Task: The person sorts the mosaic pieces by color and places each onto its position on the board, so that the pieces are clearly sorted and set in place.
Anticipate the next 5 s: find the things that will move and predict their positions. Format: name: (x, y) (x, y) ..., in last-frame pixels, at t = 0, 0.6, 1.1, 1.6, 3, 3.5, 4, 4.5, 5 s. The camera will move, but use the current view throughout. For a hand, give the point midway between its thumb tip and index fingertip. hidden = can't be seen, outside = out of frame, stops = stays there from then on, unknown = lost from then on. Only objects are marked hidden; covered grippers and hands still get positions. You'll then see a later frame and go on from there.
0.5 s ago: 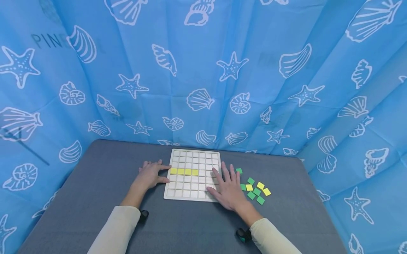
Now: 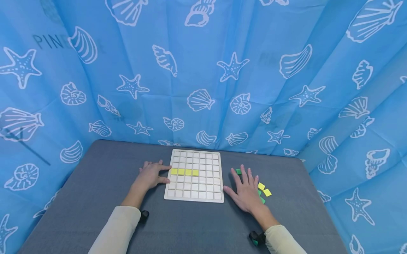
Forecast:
yellow square mosaic tile: (250, 188) (250, 188) (249, 187) (249, 188) (240, 181) (227, 177) (216, 175) (205, 174) (202, 173)
right hand: (232, 178) (249, 179) (253, 185) (252, 187) (243, 179) (231, 175) (220, 173) (209, 172) (207, 171)

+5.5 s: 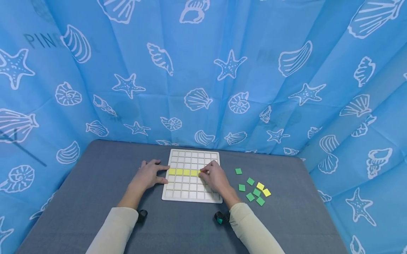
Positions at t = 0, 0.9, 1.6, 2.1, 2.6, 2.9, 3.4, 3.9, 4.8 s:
yellow square mosaic tile: (260, 186) (260, 186) (260, 186) (260, 186) (260, 186) (260, 185) (260, 185) (260, 186) (244, 176)
right hand: (203, 173) (210, 167) (227, 169) (244, 171) (259, 175) (263, 178) (264, 185) (264, 186) (246, 176)

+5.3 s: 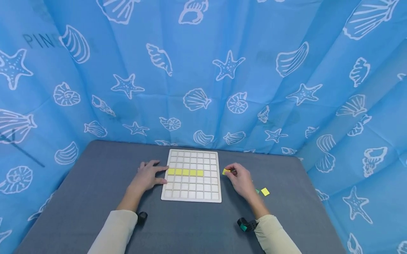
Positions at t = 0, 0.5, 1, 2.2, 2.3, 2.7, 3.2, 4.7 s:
yellow square mosaic tile: (226, 171) (214, 173) (208, 173) stops
right hand: (230, 171) (218, 172) (213, 172) (210, 178) (211, 177) (217, 176) (226, 175) (263, 182)

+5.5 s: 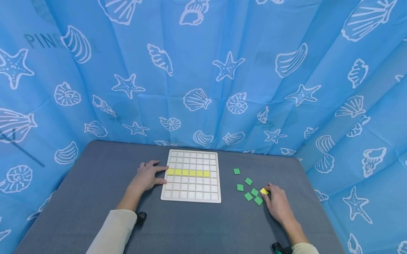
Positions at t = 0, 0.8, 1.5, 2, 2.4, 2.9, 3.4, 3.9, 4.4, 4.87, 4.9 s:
yellow square mosaic tile: (264, 191) (266, 187) (254, 182) (245, 179) (236, 175) (225, 174) (216, 173) stops
right hand: (268, 192) (268, 188) (257, 181) (248, 177) (241, 175) (229, 172) (220, 172) (217, 172) (215, 177) (218, 170) (219, 169)

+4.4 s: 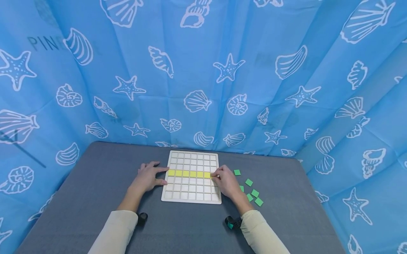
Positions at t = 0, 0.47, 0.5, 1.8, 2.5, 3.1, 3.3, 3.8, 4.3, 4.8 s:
green square mosaic tile: (237, 172) (237, 172) (237, 172) (237, 172) (237, 172) (237, 173) (235, 172) (228, 171) (217, 174) (207, 175)
right hand: (216, 178) (219, 171) (219, 170) (236, 167) (241, 173) (242, 175) (240, 173) (232, 170) (221, 172) (212, 174)

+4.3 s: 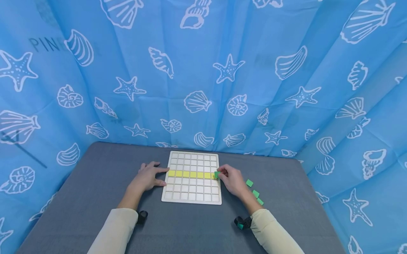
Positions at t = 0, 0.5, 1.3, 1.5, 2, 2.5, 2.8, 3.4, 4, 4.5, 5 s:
green square mosaic tile: (217, 174) (207, 176) (187, 176) (182, 177) (173, 178) stops
right hand: (221, 172) (212, 174) (193, 175) (188, 176) (178, 177) (175, 178) (175, 181) (178, 177) (186, 176) (201, 176) (218, 179)

